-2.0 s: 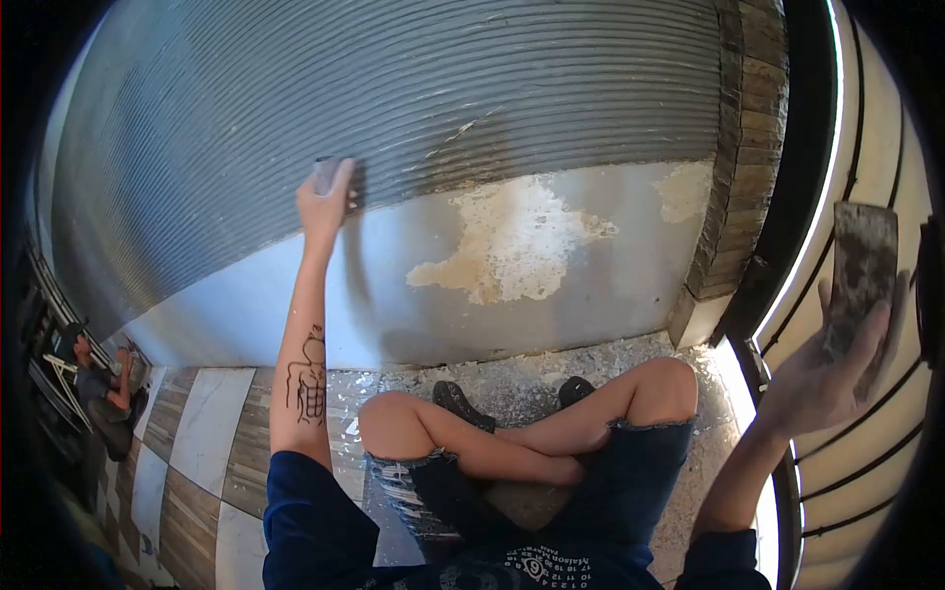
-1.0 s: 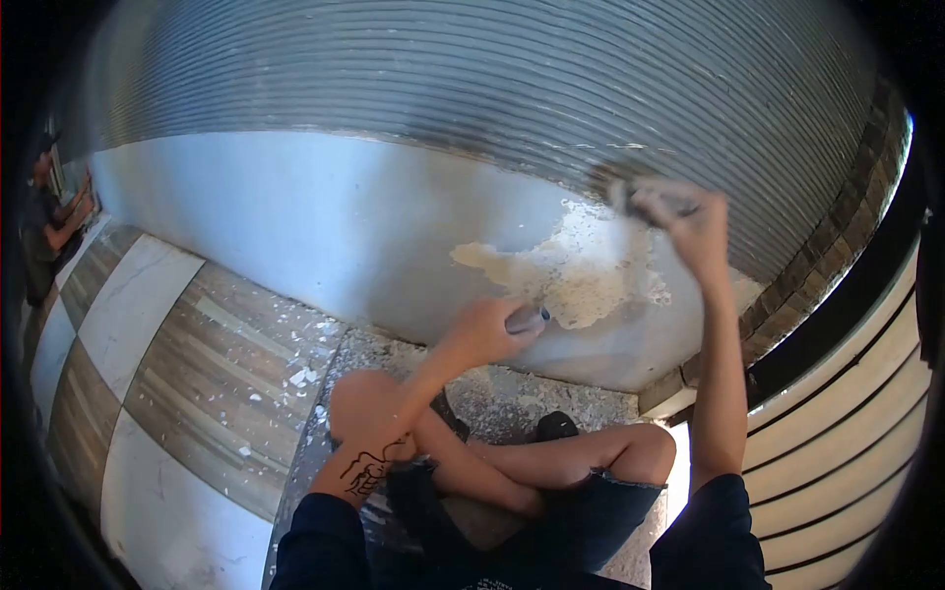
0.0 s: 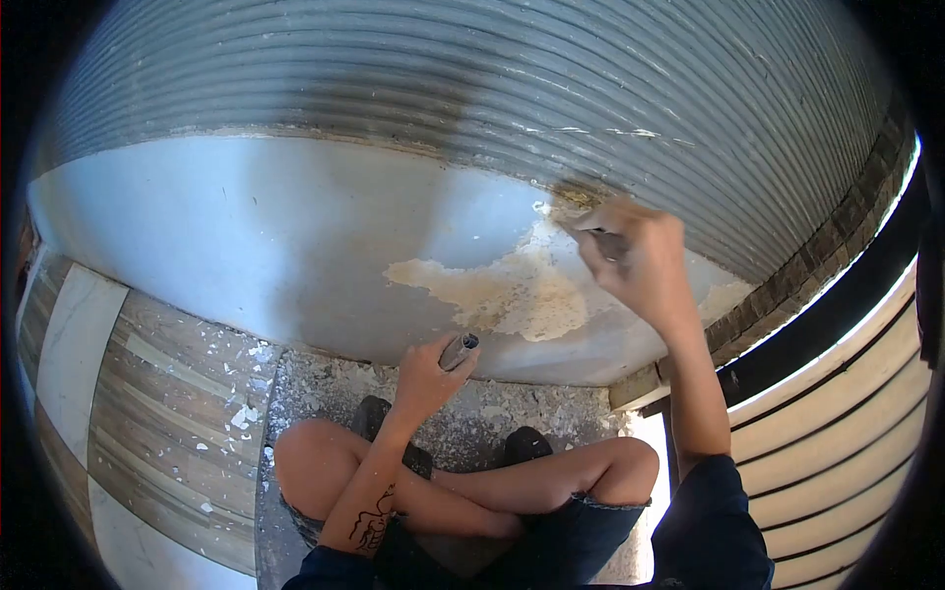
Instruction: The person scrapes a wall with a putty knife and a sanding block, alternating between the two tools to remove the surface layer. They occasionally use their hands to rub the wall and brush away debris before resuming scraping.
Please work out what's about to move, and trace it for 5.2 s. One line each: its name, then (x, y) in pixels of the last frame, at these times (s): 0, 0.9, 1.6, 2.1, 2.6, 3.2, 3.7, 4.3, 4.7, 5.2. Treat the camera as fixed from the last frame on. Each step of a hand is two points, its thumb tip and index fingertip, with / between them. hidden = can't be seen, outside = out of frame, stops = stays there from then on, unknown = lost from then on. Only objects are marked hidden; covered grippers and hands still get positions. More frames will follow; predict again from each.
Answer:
metal putty scraper blade: (594, 237) (581, 252) (556, 271) (551, 274) (550, 275) (553, 273) (535, 284) (533, 291) (515, 286) (543, 291)
folded sandpaper block: (458, 351) (454, 347) (459, 352) (463, 352) (470, 353) stops
left hand: (476, 356)/(457, 344) (473, 353)/(453, 341) (476, 353)/(458, 340) (478, 351)/(460, 342) (484, 359)/(469, 345) stops
right hand: (592, 240)/(582, 229) (574, 243)/(567, 235) (552, 266)/(548, 260) (551, 270)/(549, 262) (556, 268)/(557, 263) (554, 268)/(556, 265) (529, 273)/(534, 273) (529, 280)/(534, 280) (506, 277)/(512, 276) (544, 284)/(550, 287)

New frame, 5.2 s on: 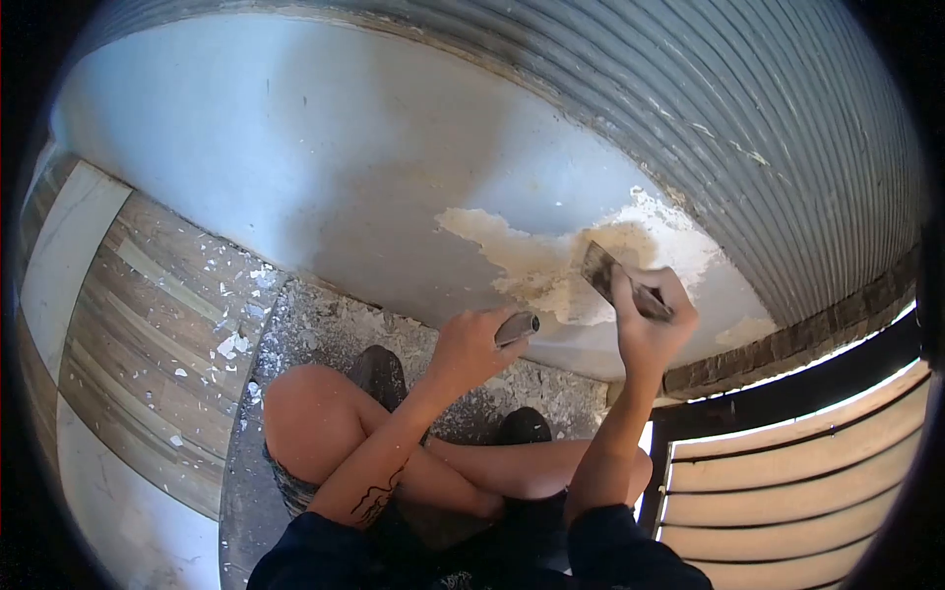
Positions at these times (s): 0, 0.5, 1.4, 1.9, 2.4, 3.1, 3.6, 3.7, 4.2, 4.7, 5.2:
metal putty scraper blade: (617, 282) (596, 279) (649, 287) (623, 263) (528, 286) (459, 279) (513, 280) (529, 285) (541, 282) (528, 282) (491, 276)
folded sandpaper block: (515, 329) (515, 330) (514, 328) (520, 331) (369, 249) (403, 257) stops
left hand: (524, 338)/(516, 313) (524, 338)/(514, 312) (526, 337)/(515, 314) (529, 339)/(518, 313) (400, 232)/(399, 250) (434, 245)/(430, 262) stops
right hand: (620, 274)/(625, 279) (597, 272)/(602, 271) (653, 276)/(660, 279) (627, 258)/(637, 264) (512, 280)/(519, 276) (460, 272)/(464, 267) (508, 271)/(512, 268) (517, 278)/(522, 274) (532, 275)/(541, 277) (509, 276)/(518, 272) (481, 266)/(484, 261)

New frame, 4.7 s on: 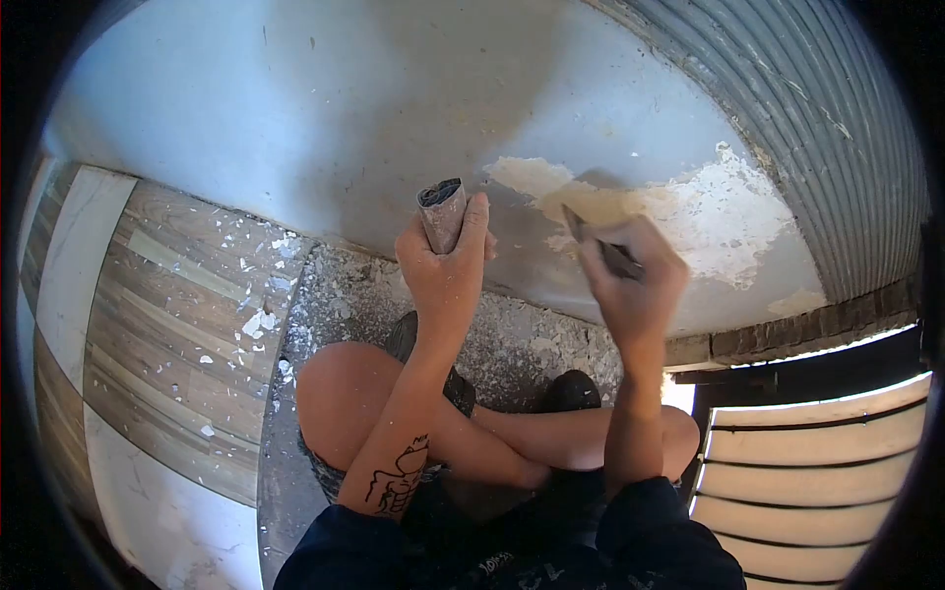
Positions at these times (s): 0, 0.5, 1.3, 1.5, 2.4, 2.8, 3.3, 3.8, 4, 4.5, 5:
metal putty scraper blade: (598, 245) (551, 236) (603, 253) (559, 240) (563, 244) (498, 247) (556, 245) (537, 309) (547, 338) (595, 339) (560, 324)
folded sandpaper block: (442, 214) (448, 215) (434, 212) (444, 216) (453, 219) (451, 218) (436, 214) (408, 209) (450, 221) (561, 324) (527, 296)
left hand: (482, 199)/(479, 222) (486, 202)/(482, 221) (475, 197)/(473, 219) (484, 200)/(480, 223) (492, 202)/(492, 230) (494, 202)/(491, 226) (479, 198)/(481, 225) (452, 191)/(440, 204) (475, 214)/(461, 212) (577, 340)/(568, 336) (553, 298)/(533, 280)
right hand: (576, 238)/(587, 233) (539, 225)/(542, 218) (592, 242)/(603, 245) (547, 235)/(556, 231) (556, 241)/(567, 235) (493, 245)/(494, 235) (550, 241)/(561, 235) (525, 296)/(538, 295) (536, 336)/(542, 320) (606, 329)/(597, 323) (556, 341)/(549, 334)

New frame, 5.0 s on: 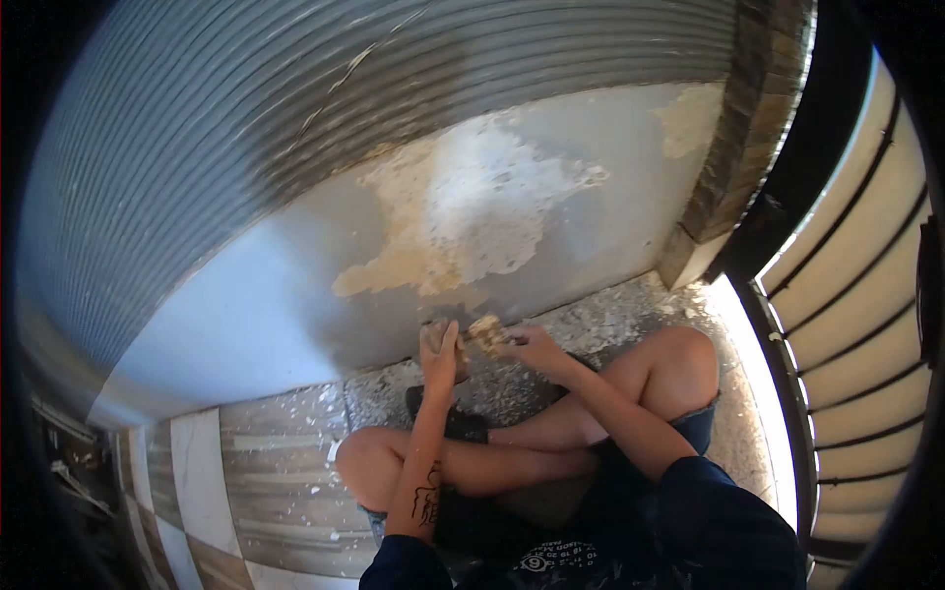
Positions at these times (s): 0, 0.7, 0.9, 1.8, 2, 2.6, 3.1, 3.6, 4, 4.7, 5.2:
metal putty scraper blade: (492, 335) (497, 341) (491, 344) (495, 321) (508, 331) (488, 342) (514, 346) (480, 341) (433, 335) (439, 338) (427, 342)
folded sandpaper block: (440, 336) (433, 202) (448, 252) (460, 192) (471, 243) (471, 192) (448, 299) (447, 344) (456, 342) (455, 344) (474, 201)
left hand: (454, 326)/(444, 321) (449, 219)/(459, 187) (468, 263)/(471, 239) (501, 202)/(483, 160) (492, 253)/(487, 221) (476, 207)/(504, 182) (454, 299)/(440, 267) (437, 338)/(447, 324) (446, 344)/(463, 336) (464, 348)/(464, 340) (446, 345)/(445, 333)
right hand: (494, 350)/(493, 346) (494, 352)/(504, 343) (492, 353)/(503, 341) (499, 334)/(503, 340) (507, 336)/(507, 342) (493, 352)/(494, 356) (516, 363)/(515, 347) (487, 352)/(484, 348) (455, 344)/(464, 352) (468, 358)/(461, 330) (470, 223)/(483, 182)

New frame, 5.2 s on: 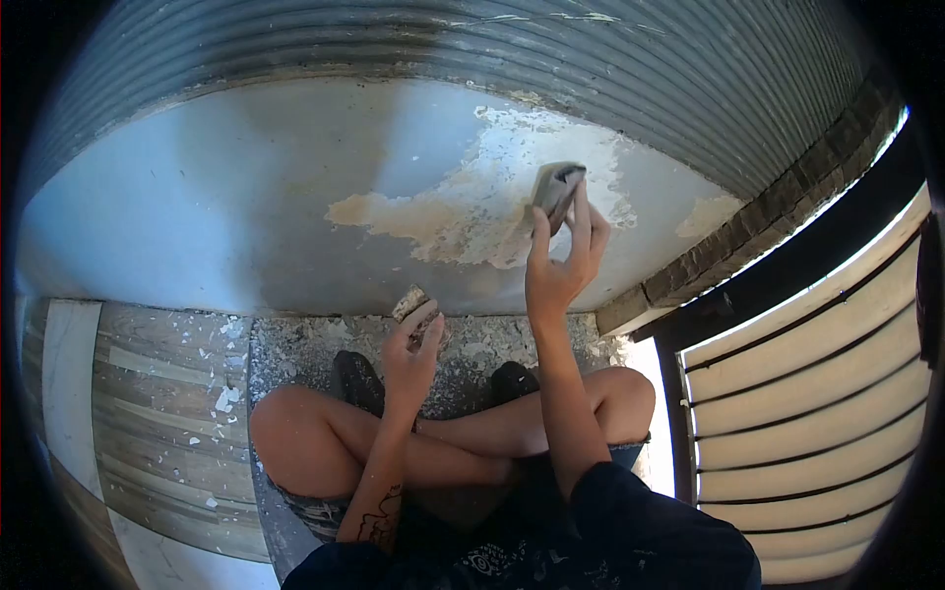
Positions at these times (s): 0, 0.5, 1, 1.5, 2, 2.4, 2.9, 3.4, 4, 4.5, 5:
metal putty scraper blade: (413, 311) (425, 316) (409, 314) (421, 325) (438, 365) (414, 344) (416, 361) (409, 356) (409, 353) (412, 349) (426, 351)
folded sandpaper block: (555, 195) (523, 250) (480, 226) (477, 230) (428, 232) (522, 241) (486, 249) (418, 229) (448, 216) (479, 279) (482, 318)
left hand: (438, 322)/(434, 308) (446, 328)/(443, 311) (431, 321)/(424, 304) (443, 338)/(441, 321) (435, 329)/(439, 329) (423, 320)/(397, 298) (414, 322)/(398, 307) (405, 320)/(403, 302) (394, 319)/(408, 301) (387, 321)/(417, 292) (407, 323)/(439, 299)
right hand: (535, 211)/(578, 185) (520, 271)/(526, 250) (510, 248)/(479, 231) (509, 259)/(470, 241) (463, 271)/(420, 243) (543, 274)/(510, 247) (516, 270)/(478, 256) (442, 264)/(403, 243) (472, 251)/(431, 229) (476, 306)/(462, 253) (503, 310)/(477, 294)

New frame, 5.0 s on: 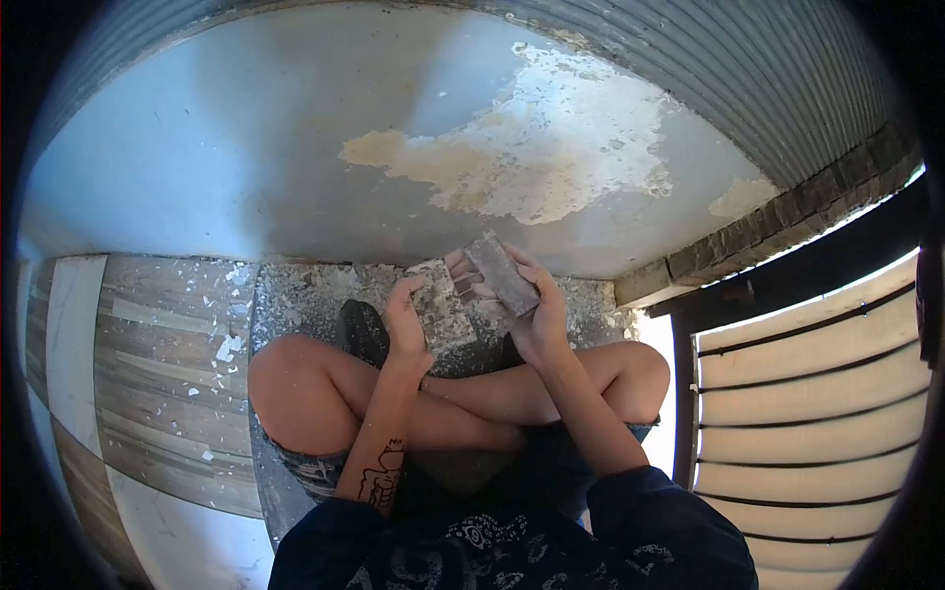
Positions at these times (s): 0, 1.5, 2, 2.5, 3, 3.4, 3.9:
metal putty scraper blade: (439, 305) (456, 322) (469, 313) (528, 261) (556, 222) (569, 230) (554, 231)
folded sandpaper block: (502, 274) (482, 315) (460, 293) (436, 269) (438, 283) (440, 287) (448, 291)
left hand: (421, 273)/(457, 251) (452, 288)/(474, 285) (474, 286)/(478, 283) (457, 280)/(458, 263) (462, 298)/(460, 277) (462, 298)/(463, 277) (464, 303)/(464, 284)
right hand: (525, 268)/(498, 248) (487, 305)/(487, 302) (487, 302)/(478, 295) (525, 256)/(523, 249) (561, 228)/(557, 224) (568, 236)/(564, 232) (556, 237)/(551, 231)

